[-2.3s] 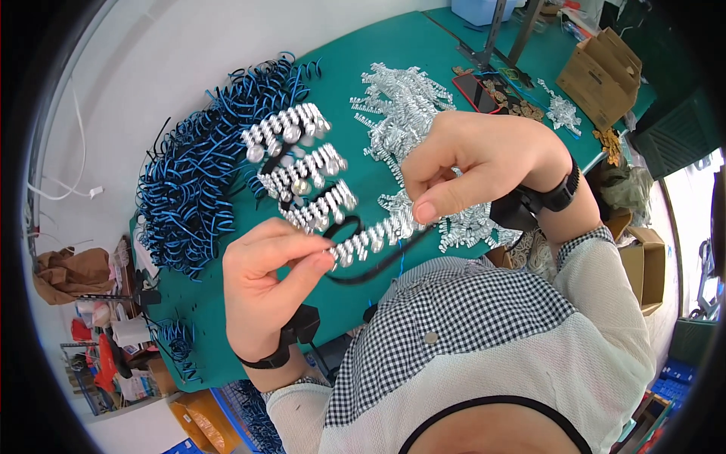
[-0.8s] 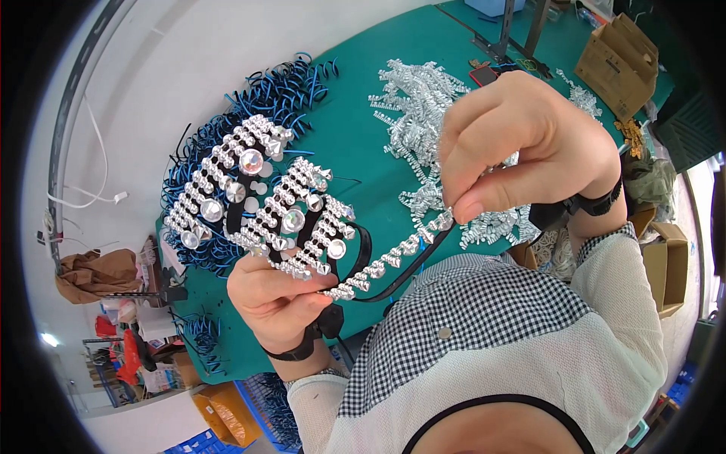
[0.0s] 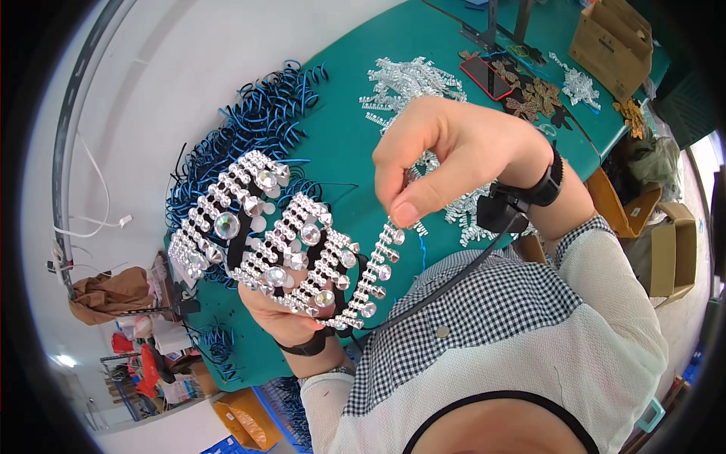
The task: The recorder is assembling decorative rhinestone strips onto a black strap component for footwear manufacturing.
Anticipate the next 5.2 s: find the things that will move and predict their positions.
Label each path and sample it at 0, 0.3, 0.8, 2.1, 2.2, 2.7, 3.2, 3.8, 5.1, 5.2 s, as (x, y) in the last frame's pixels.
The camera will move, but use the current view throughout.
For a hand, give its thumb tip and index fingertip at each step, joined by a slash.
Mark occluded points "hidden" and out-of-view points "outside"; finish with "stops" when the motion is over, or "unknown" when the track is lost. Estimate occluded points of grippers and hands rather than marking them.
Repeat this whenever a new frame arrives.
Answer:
black spiral strap with rhinestone trim: (289, 244) (289, 245) (272, 229) (290, 248) (290, 247) (289, 258) (291, 262) (298, 268) (291, 225) (287, 229)
left hand: (324, 332)/(303, 282) (251, 263)/(265, 225) (270, 255)/(289, 227) (348, 267)/(338, 250) (348, 267)/(340, 250) (343, 289)/(328, 268) (345, 289)/(311, 253) (356, 299)/(311, 246) (337, 257)/(324, 240) (332, 262)/(321, 243)
right hand: (406, 225)/(404, 220) (387, 250)/(383, 246) (362, 264)/(344, 256) (380, 248)/(369, 239) (379, 259)/(370, 250) (360, 223)/(358, 208) (375, 237)/(367, 217) (359, 239)/(345, 231) (355, 227)/(358, 211) (365, 218)/(365, 204)

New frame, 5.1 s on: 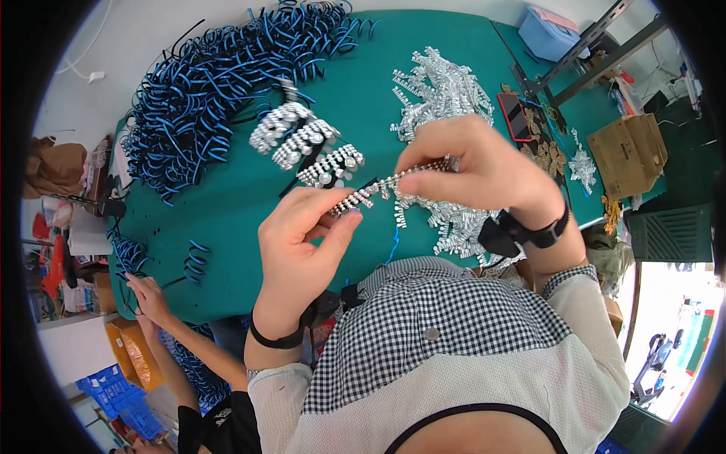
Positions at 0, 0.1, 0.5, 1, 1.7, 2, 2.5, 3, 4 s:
black spiral strap with rhinestone trim: (318, 153) (315, 155) (292, 153) (296, 172) (293, 163) (298, 167) (307, 173) (311, 133) (305, 159)
left hand: (354, 216)/(348, 190) (350, 220)/(348, 192) (334, 215)/(332, 193) (341, 240)/(333, 218) (345, 239)/(329, 224) (353, 249)/(340, 234) (351, 264)/(342, 250) (329, 216)/(320, 188) (376, 201)/(371, 180)
right hand: (409, 192)/(410, 176) (427, 187)/(428, 172) (458, 221)/(469, 199) (453, 175)/(453, 164) (467, 195)/(463, 182) (458, 181)/(454, 171) (417, 201)/(411, 201) (396, 161)/(403, 153) (428, 195)/(403, 181)

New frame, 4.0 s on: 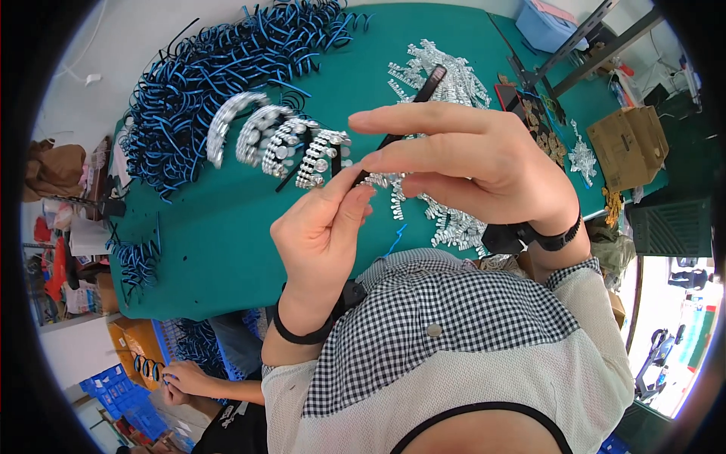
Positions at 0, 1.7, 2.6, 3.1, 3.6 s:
black spiral strap with rhinestone trim: (293, 148) (282, 163) (279, 164) (279, 158) (300, 145)
left hand: (365, 190)/(360, 168) (319, 194)/(315, 173) (357, 203)/(356, 180) (361, 201)/(356, 179) (364, 189)/(364, 178)
right hand: (416, 181)/(387, 165) (401, 194)/(390, 176) (423, 155)/(428, 136) (415, 140)/(423, 122) (403, 130)/(394, 134)

